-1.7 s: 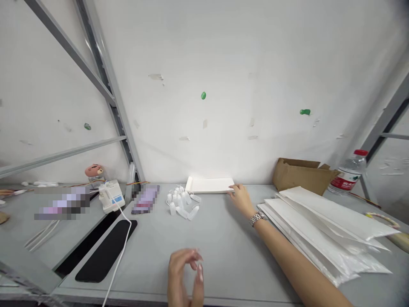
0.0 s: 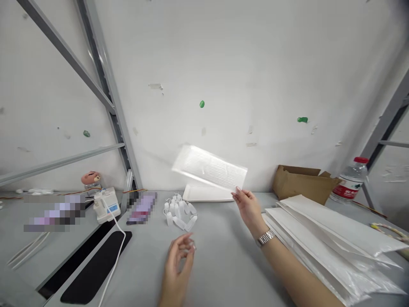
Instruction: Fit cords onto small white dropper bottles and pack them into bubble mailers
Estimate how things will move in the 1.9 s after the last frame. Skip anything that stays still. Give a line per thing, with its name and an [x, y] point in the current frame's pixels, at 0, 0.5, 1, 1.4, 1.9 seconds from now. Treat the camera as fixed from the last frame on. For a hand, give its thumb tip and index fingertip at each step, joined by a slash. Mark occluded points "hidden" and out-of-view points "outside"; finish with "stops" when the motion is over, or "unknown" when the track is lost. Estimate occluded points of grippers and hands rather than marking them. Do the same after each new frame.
white bubble mailer: [210, 168] [173, 188] [172, 192] [171, 194] [170, 196]
left hand: [193, 243]/[189, 234] [143, 182]/[160, 164] [145, 190]/[159, 174] [148, 184]/[164, 172] [155, 187]/[166, 173]
right hand: [238, 189]/[242, 192] [212, 220]/[215, 221] [205, 226]/[209, 226] [205, 226]/[209, 230] [205, 227]/[206, 235]

